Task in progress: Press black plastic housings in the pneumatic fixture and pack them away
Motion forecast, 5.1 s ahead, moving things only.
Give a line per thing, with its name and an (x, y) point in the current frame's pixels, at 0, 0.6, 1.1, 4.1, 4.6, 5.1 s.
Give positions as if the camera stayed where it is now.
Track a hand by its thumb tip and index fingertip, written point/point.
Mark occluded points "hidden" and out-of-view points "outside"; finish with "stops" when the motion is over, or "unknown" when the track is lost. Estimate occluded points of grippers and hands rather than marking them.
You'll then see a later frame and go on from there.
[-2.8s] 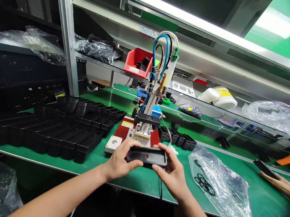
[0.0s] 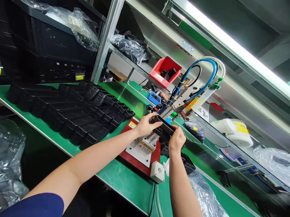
black plastic housing: (165, 126) (193, 166) (198, 199) hidden (152, 157) hidden
left hand: (162, 123)/(159, 115) (171, 168)/(185, 156) (180, 200)/(187, 191) unknown
right hand: (180, 127)/(171, 127) (178, 148)/(170, 154) (178, 165)/(172, 163) unknown

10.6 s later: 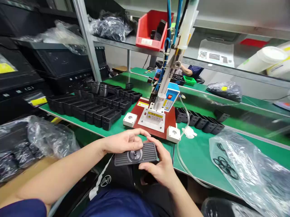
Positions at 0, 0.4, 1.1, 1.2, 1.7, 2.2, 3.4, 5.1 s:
black ribbed cover plate: (135, 155) (152, 131) (163, 94) (164, 94) (163, 97) (160, 97) (158, 94) (162, 96)
left hand: (143, 145)/(149, 138) (149, 133)/(147, 123) (155, 89)/(157, 87) (155, 88)/(157, 87) (155, 91)/(157, 90) (141, 115)/(142, 109) (137, 124)/(142, 124) (134, 121)/(133, 117)
right hand: (139, 165)/(146, 137) (155, 136)/(164, 125) (168, 96)/(169, 92) (168, 96)/(168, 92) (169, 98)/(168, 94) (211, 139)/(207, 139) (162, 93)/(160, 94) (177, 143)/(179, 135)

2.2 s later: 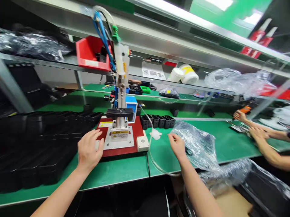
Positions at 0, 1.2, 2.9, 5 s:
left hand: (104, 139)/(103, 131) (102, 150)/(107, 148) (98, 148)/(95, 144) (116, 163)/(112, 160)
right hand: (168, 134)/(167, 135) (119, 110)/(118, 111) (146, 151)/(146, 142) (189, 174)/(201, 159)

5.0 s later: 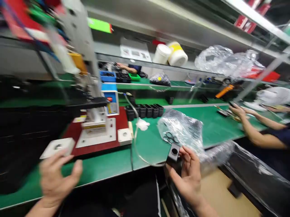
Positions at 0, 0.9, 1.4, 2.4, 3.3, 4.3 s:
black plastic housing: (174, 156) (74, 185) (73, 185) (69, 98) (83, 96) (83, 95)
left hand: (84, 164)/(75, 162) (78, 201)/(74, 174) (76, 201)/(77, 173) (53, 101)/(57, 90) (63, 92)/(72, 90) (62, 93)/(72, 93)
right hand: (169, 165)/(182, 149) (73, 204)/(77, 168) (71, 201)/(83, 164) (78, 104)/(79, 90) (97, 89)/(91, 90) (99, 87)/(94, 88)

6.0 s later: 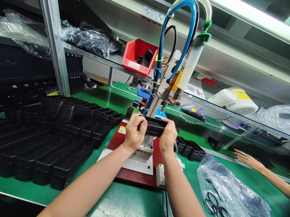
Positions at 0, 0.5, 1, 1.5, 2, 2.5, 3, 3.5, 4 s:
left hand: (145, 121)/(146, 123) (144, 118)/(148, 117) (143, 120)/(149, 121) (143, 120)/(146, 127) (156, 130)/(146, 112) (142, 116)/(150, 113) (142, 118)/(150, 117) (148, 119)/(150, 119) (151, 117)/(150, 116)
right hand: (171, 123)/(162, 121) (168, 124)/(161, 122) (167, 124)/(159, 120) (167, 125)/(158, 121) (167, 125)/(158, 121) (158, 120)/(153, 119) (159, 121)/(153, 120) (170, 122)/(159, 122) (170, 119)/(161, 120)

